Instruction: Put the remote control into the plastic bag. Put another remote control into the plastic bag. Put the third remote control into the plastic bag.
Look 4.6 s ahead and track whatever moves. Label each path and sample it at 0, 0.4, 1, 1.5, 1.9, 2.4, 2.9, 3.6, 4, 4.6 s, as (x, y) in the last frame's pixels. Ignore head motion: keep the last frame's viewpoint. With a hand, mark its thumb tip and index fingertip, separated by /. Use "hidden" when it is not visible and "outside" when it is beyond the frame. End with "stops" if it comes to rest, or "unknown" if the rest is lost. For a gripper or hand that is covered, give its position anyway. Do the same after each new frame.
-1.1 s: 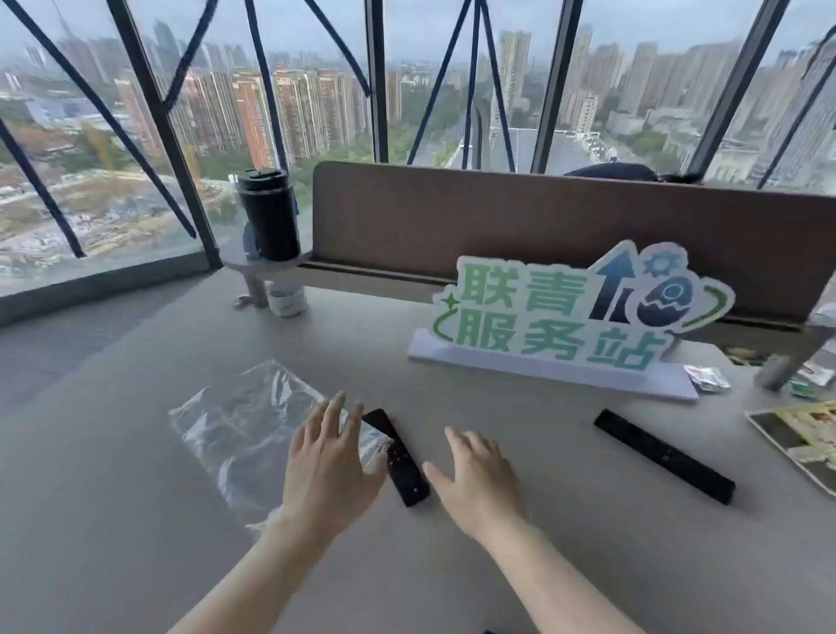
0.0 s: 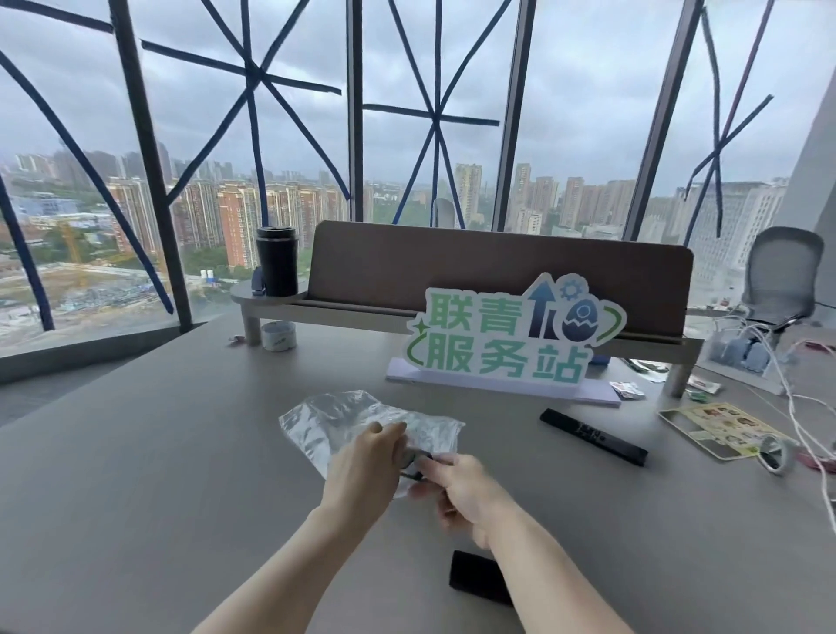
clear plastic zip bag: (359, 429) (363, 447) (424, 456) (451, 467) (460, 457) (467, 457) (456, 465) (448, 469) (491, 415) (568, 480)
black remote control: (413, 465) (409, 482) (409, 482) (409, 482) (409, 482) (409, 482) (409, 482) (409, 482) (451, 457) (517, 527)
black remote control: (490, 580) (525, 587) (600, 545) (505, 492) (505, 492) (505, 492) (505, 492) (505, 492) (493, 480) (569, 556)
black remote control: (593, 437) (593, 437) (593, 437) (593, 437) (592, 432) (632, 454) (505, 492) (487, 481) (505, 479) (580, 555)
left hand: (399, 438)/(398, 445) (401, 450)/(413, 438) (508, 433)/(512, 430) (497, 441)/(504, 441) (491, 400)/(497, 419) (503, 410)/(506, 426) (488, 432)/(492, 433) (395, 506)/(419, 468) (441, 311)/(435, 306) (459, 346)/(461, 348)
right hand: (416, 459)/(413, 476) (538, 587)/(550, 557) (602, 535)/(626, 566) (649, 507)/(631, 499) (623, 450)/(630, 440) (640, 476)/(642, 486) (509, 504)/(507, 483) (529, 487)/(521, 486) (574, 321)/(566, 318) (669, 345)/(673, 374)

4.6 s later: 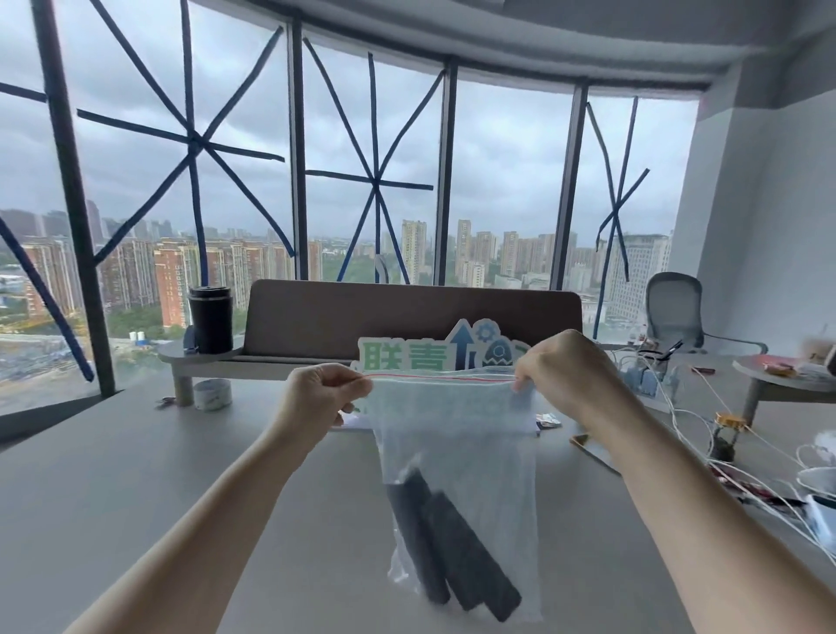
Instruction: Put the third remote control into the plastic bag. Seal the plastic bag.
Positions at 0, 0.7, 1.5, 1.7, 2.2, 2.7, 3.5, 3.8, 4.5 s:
clear plastic zip bag: (457, 490) (473, 477) (467, 478) (459, 474) (433, 473) (437, 467) (372, 462) (295, 390) (228, 475)
black remote control: (417, 539) (428, 527) (406, 524) (402, 523) (375, 528) (385, 522) (324, 511) (260, 422) hidden
black remote control: (447, 549) (459, 539) (435, 539) (431, 538) (406, 535) (415, 530) (350, 508) (278, 421) hidden
black remote control: (473, 558) (481, 546) (457, 549) (454, 549) (433, 549) (447, 541) (389, 524) (313, 436) hidden
left hand: (368, 385)/(370, 386) (443, 362)/(439, 368) (442, 351)/(436, 362) (427, 353)/(425, 362) (384, 354)/(382, 364) (369, 360)/(368, 365) (302, 358)/(305, 359) (231, 324)/(234, 320) (133, 486)/(141, 510)
right hand: (527, 370)/(529, 393) (446, 373)/(455, 380) (441, 363)/(444, 367) (449, 366)/(461, 379) (480, 398)/(495, 409) (487, 381)/(498, 394) (434, 362)/(448, 378) (342, 309)/(349, 322) (250, 528)/(248, 531)

